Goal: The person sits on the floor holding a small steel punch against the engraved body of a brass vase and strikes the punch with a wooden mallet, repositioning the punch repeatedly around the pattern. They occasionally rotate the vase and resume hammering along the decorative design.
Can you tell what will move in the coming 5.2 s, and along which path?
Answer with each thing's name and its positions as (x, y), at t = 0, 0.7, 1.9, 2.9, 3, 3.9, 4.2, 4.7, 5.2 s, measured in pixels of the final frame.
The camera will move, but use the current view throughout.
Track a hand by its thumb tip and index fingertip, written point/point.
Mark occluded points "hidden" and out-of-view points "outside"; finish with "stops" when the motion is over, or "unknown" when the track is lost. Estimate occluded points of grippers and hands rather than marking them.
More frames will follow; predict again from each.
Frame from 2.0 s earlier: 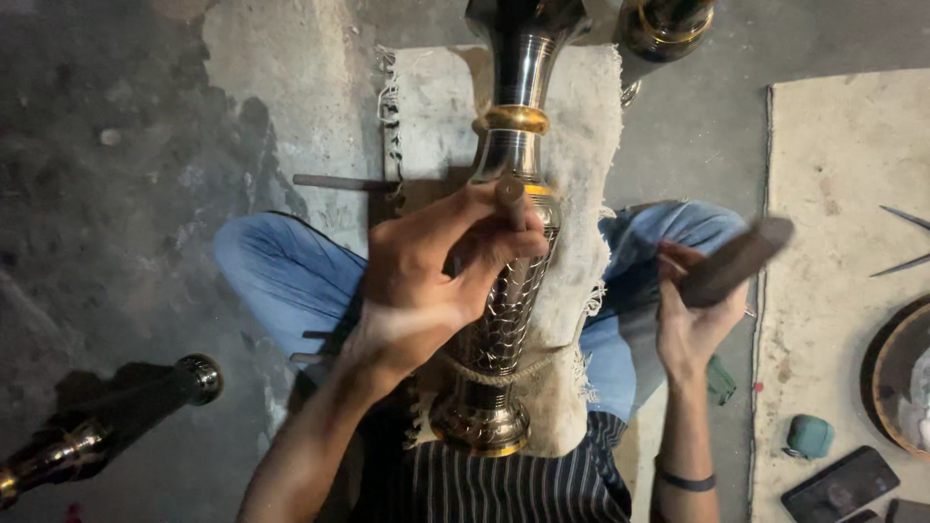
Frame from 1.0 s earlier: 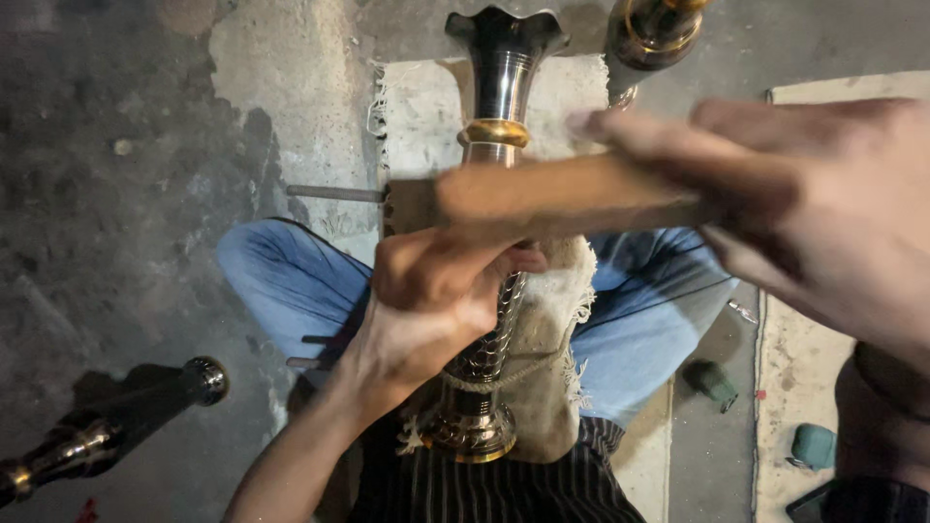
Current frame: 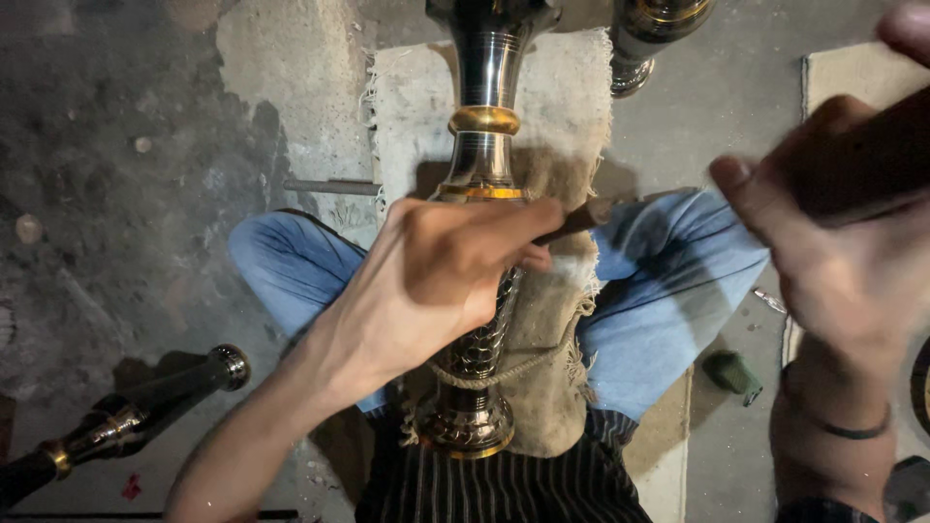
small steel punch: (575, 221) (589, 232) (614, 289) (591, 253) (596, 242) (480, 190) (582, 219) (582, 245) (550, 206)
wooden mallet stick: (860, 163) (750, 177) (752, 281) (720, 239) (811, 227) (729, 214) (698, 259) (837, 265) (835, 185)
left hand: (498, 243)/(556, 224) (512, 242)/(573, 221) (560, 280)/(645, 270) (516, 205)/(634, 204) (507, 204)/(610, 203) (474, 212)/(495, 173) (536, 240)/(595, 224) (535, 223)/(610, 221) (520, 216)/(550, 209)
right hand: (733, 211)/(764, 156) (688, 192)/(782, 79) (653, 288)/(687, 286) (702, 284)/(745, 218) (711, 248)/(791, 189) (660, 251)/(707, 230) (646, 284)/(682, 271) (742, 251)/(844, 187) (719, 237)/(810, 113)

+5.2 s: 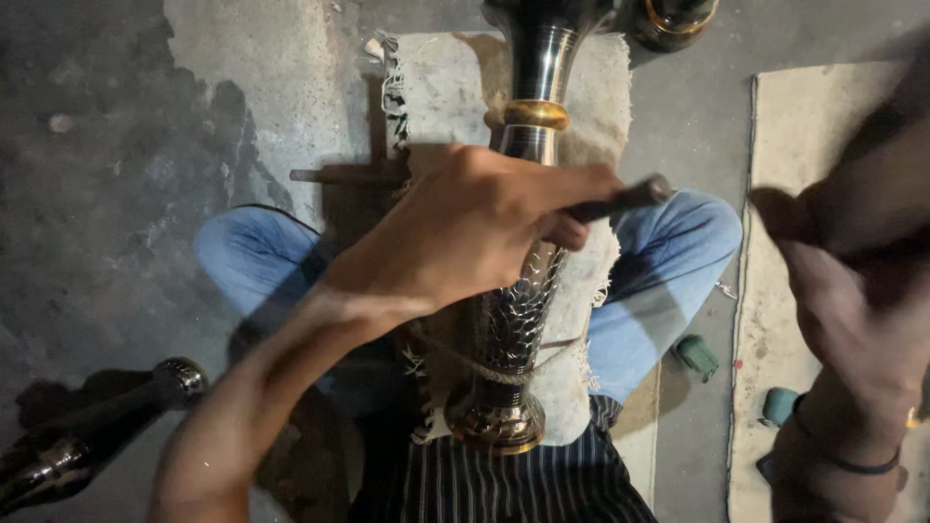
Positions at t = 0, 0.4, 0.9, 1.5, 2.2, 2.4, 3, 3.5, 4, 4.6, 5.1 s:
small steel punch: (613, 202) (566, 196) (529, 201) (484, 207) (521, 218) (520, 212) (516, 200) (512, 195) (503, 177) (457, 132) (522, 157)
wooden mallet stick: (872, 189) (670, 140) (523, 169) (567, 82) (553, 162) (493, 134) (514, 118) (513, 165) (509, 150) (539, 129) (570, 186)
left hand: (580, 211)/(613, 205) (547, 214)/(570, 174) (513, 232)/(517, 215) (525, 224)/(513, 215) (526, 228)/(523, 214) (519, 219)/(537, 214) (514, 210)/(525, 200) (514, 201)/(517, 184) (507, 185)/(506, 167) (471, 142)/(475, 131) (494, 153)/(527, 150)
right hand: (758, 232)/(859, 128) (760, 179)/(724, 45) (629, 132)/(575, 55) (708, 167)/(725, 63) (661, 153)/(644, 48) (694, 144)/(685, 33) (628, 146)/(595, 80) (583, 149)/(547, 123) (578, 144)/(543, 115) (549, 147)/(544, 115) (545, 190)/(558, 183)

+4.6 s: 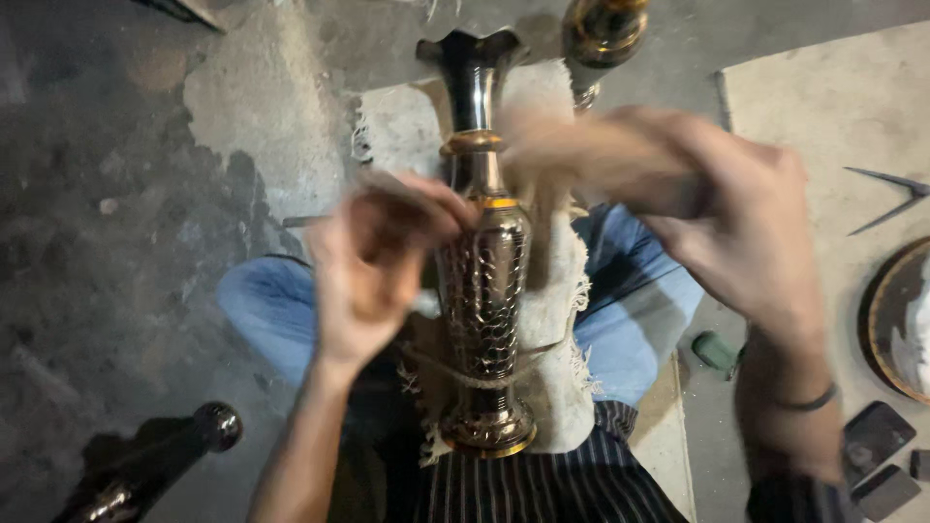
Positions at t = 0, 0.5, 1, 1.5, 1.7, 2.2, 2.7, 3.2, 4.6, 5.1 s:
small steel punch: (413, 199) (577, 229) (562, 249) (517, 236) (506, 245) (488, 307) (532, 313) (574, 269) (340, 447) outside
wooden mallet stick: (610, 160) (667, 253) (695, 225) (784, 172) (755, 133) (630, 162) (574, 251) (677, 190) (915, 358) outside
left hand: (451, 215)/(457, 190) (511, 227)/(588, 212) (499, 241)/(594, 219) (471, 243)/(518, 241) (486, 268)/(507, 250) (511, 322)/(491, 297) (533, 322)/(539, 324) (553, 285)/(577, 273) (320, 398)/(269, 327) outside
right hand: (638, 196)/(621, 125) (617, 265)/(638, 247) (653, 217)/(724, 180) (654, 205)/(696, 130) (666, 225)/(692, 99) (746, 234)/(735, 156) (760, 223)/(668, 150) (825, 218)/(806, 147) (856, 400)/(912, 364) outside

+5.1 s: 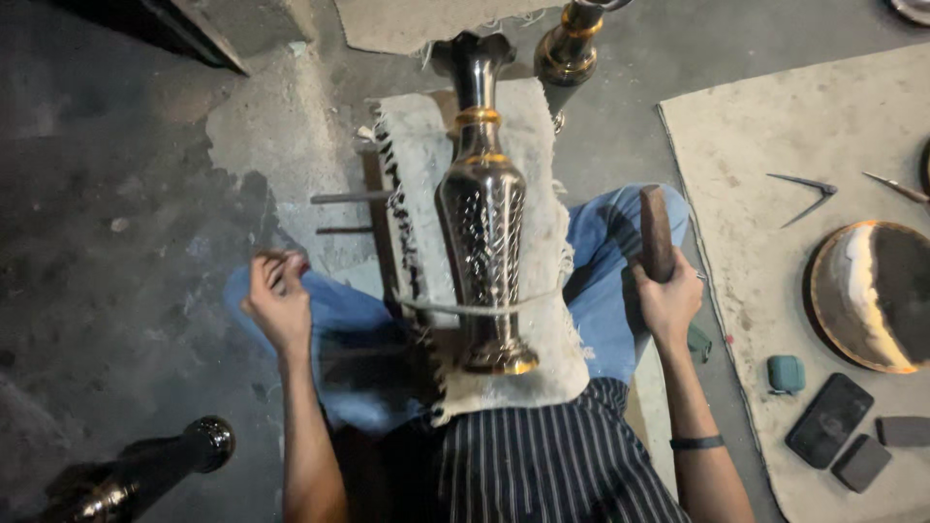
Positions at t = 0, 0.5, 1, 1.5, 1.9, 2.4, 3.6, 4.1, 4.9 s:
small steel punch: (288, 253) (229, 304) (226, 199) (465, 41) (506, 90) (508, 112) (481, 70) (442, 49) (402, 74)
wooden mallet stick: (657, 235) (620, 280) (588, 199) (600, 119) (565, 112) (615, 140) outside outside (308, 6)
left hand: (293, 229)/(281, 226) (246, 282)/(234, 279) (248, 183)/(233, 181) (466, 69)/(479, 40) (481, 97)/(520, 72) (479, 119)/(523, 98) (461, 82)/(477, 57) (438, 67)/(446, 42) (417, 80)/(414, 67)
right hand: (627, 248)/(650, 236) (594, 288)/(623, 280) (572, 209)/(596, 198) (558, 121)/(572, 116) (532, 133)/(548, 116) (582, 111)/(609, 99) (553, 12)/outside (523, 8)/outside outside

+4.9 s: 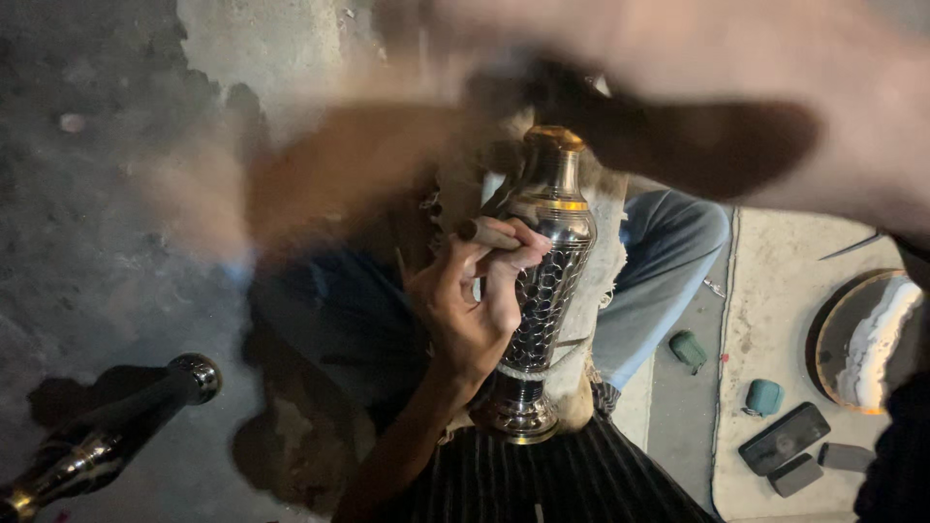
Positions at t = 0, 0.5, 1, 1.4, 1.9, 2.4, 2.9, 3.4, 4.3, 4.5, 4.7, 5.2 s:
small steel punch: (491, 237) (494, 264) (505, 288) (495, 228) (635, 296) (633, 307) (606, 284) (549, 249) (600, 275) (605, 281) (611, 283) (621, 301)
wooden mallet stick: (363, 167) (433, 233) (510, 265) (728, 213) (753, 265) (836, 334) (802, 294) (822, 132) (823, 272) (787, 255) (889, 283) (858, 322)
left hand: (511, 244)/(514, 240) (530, 270)/(520, 262) (535, 286)/(525, 272) (522, 257)/(514, 236) (590, 280)/(669, 274) (591, 272)/(672, 284) (576, 268)/(619, 268) (549, 275)/(564, 257) (572, 282)/(593, 266) (573, 276)/(598, 271) (581, 282)/(603, 270) (578, 289)/(634, 286)
right hand: (559, 128)/(524, 57) (517, 128)/(425, 111) (701, 166)/(535, 127) (671, 229)/(718, 197) (682, 264)/(714, 244) (755, 301)/(860, 295) (769, 292)/(817, 264) (741, 168)/(776, 149) (798, 267)/(831, 241) (763, 280)/(832, 248) (771, 262)/(870, 234) (739, 277)/(768, 266)

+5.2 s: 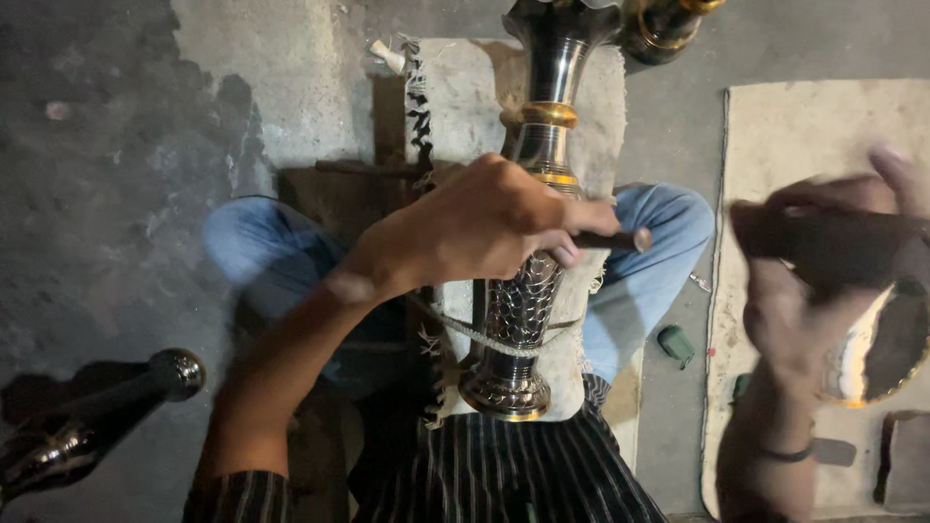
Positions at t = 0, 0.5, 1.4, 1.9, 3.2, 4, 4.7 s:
small steel punch: (607, 240) (508, 173) (501, 188) (492, 184) (538, 203) (520, 192) (586, 234)
wooden mallet stick: (836, 244) (702, 213) (480, 141) (570, 69) (568, 146) (565, 112) (654, 226)
left hand: (566, 232)/(620, 222) (525, 213)/(525, 183) (505, 198)/(506, 189) (507, 210)/(501, 195) (527, 207)/(538, 205) (518, 218)/(526, 196) (557, 241)/(594, 216)
right hand: (722, 216)/(749, 194) (646, 197)/(676, 185) (609, 111)/(543, 59) (668, 138)/(662, 29) (661, 145)/(620, 78) (665, 154)/(602, 69) (607, 245)/(639, 224)

